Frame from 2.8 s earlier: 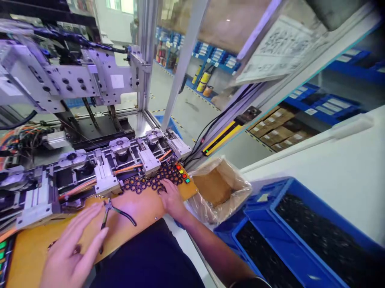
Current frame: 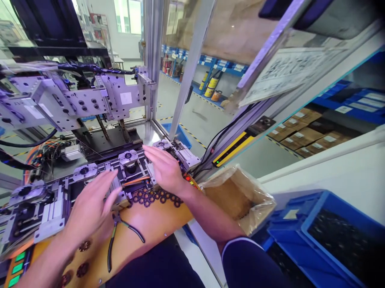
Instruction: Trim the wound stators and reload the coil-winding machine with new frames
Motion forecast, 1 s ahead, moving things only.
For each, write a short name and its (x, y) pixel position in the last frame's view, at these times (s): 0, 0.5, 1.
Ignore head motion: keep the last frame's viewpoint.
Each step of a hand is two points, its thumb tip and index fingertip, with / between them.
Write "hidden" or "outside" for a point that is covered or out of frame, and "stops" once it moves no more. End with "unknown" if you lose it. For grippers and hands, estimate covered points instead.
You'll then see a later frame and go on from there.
left hand: (120, 193)/(119, 174) (130, 169)/(129, 158) (139, 173)/(133, 154)
right hand: (153, 162)/(137, 154) (197, 213)/(187, 203) (181, 208)/(176, 204)

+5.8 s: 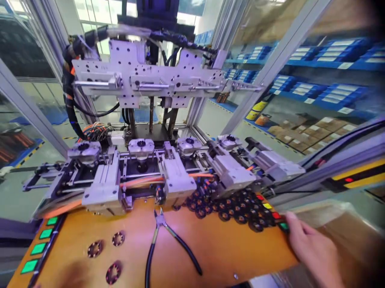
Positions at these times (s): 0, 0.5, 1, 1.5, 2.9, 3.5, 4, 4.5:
right hand: (285, 213)/(278, 220) outside unknown

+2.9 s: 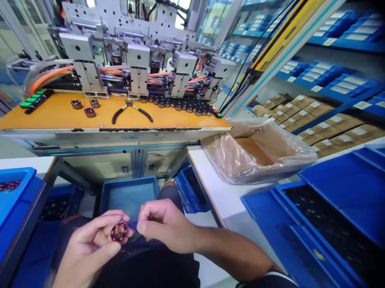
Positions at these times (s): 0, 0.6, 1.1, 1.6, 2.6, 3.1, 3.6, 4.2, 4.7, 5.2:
red wire-wound stator: (119, 233) (126, 239) (132, 245) (133, 247) (128, 250) (130, 254) (131, 247) (133, 230) (139, 245) (138, 232)
right hand: (132, 230)/(144, 232) (134, 236)/(137, 221) (136, 239)/(147, 235) (144, 236)/(143, 247) (143, 253)/(147, 259) (147, 254)/(141, 250) (142, 251)/(140, 248) (146, 232)/(143, 234) (151, 246)/(146, 248) (152, 239)/(147, 240)

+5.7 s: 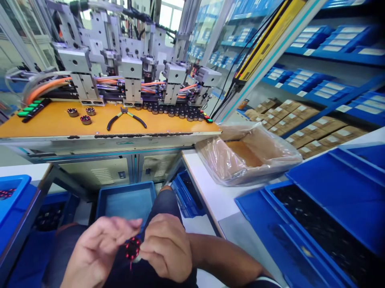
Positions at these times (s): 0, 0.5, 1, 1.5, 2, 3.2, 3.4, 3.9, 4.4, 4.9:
red wire-wound stator: (132, 248) (133, 227) (140, 240) (133, 238) (128, 232) (139, 229) (135, 231) (128, 230) (108, 219) (84, 228)
left hand: (110, 255)/(120, 240) (135, 243)/(126, 232) (134, 237)/(143, 236) (135, 248)/(115, 240) (129, 243)/(120, 237) (137, 241)/(140, 224) (134, 240)/(135, 225) (124, 240)/(129, 226) (106, 233)/(107, 224) (83, 240)/(83, 232)
right hand: (144, 254)/(141, 251) (147, 228)/(143, 231) (148, 241)/(145, 241) (147, 231)/(146, 236) (131, 252)/(140, 251) (141, 255)/(140, 240) (144, 231)/(144, 235) (139, 230)/(138, 226) (111, 127)/(122, 116) (128, 137)/(128, 126)

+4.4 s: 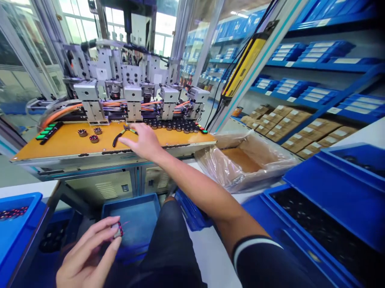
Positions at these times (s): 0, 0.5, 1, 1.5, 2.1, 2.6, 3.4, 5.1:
green and black cutting pliers: (126, 132) (132, 140) (159, 198) (146, 255) (144, 254) (144, 255) (148, 255) (134, 136)
red wire-wound stator: (118, 230) (97, 239) (101, 238) (115, 233) (115, 235) (115, 235) (118, 242) hidden
left hand: (116, 244)/(117, 234) (96, 251)/(97, 243) (101, 249)/(103, 239) (114, 248)/(118, 239) (114, 249)/(118, 239) (114, 251)/(118, 240) (112, 255)/(99, 249) unknown
right hand: (118, 145)/(127, 135) (132, 153)/(132, 142) (154, 208)/(148, 193) outside/(134, 248) outside/(131, 246) outside/(131, 256) outside/(135, 253) (133, 140)/(133, 134)

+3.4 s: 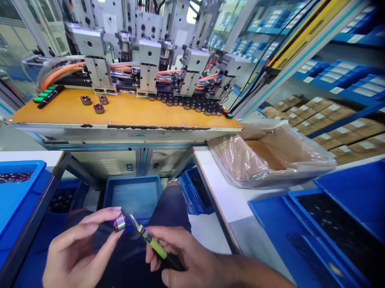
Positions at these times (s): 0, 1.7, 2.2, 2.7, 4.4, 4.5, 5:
green and black cutting pliers: (151, 241) (141, 108) hidden hidden (153, 107) stops
red wire-wound stator: (120, 222) hidden (7, 208) (34, 190) hidden hidden hidden
red wire-wound stator: (99, 108) (99, 108) (99, 108) (99, 108) (117, 224) (117, 223) (120, 234)
right hand: (162, 286)/(138, 238) (141, 114)/(142, 106) unknown

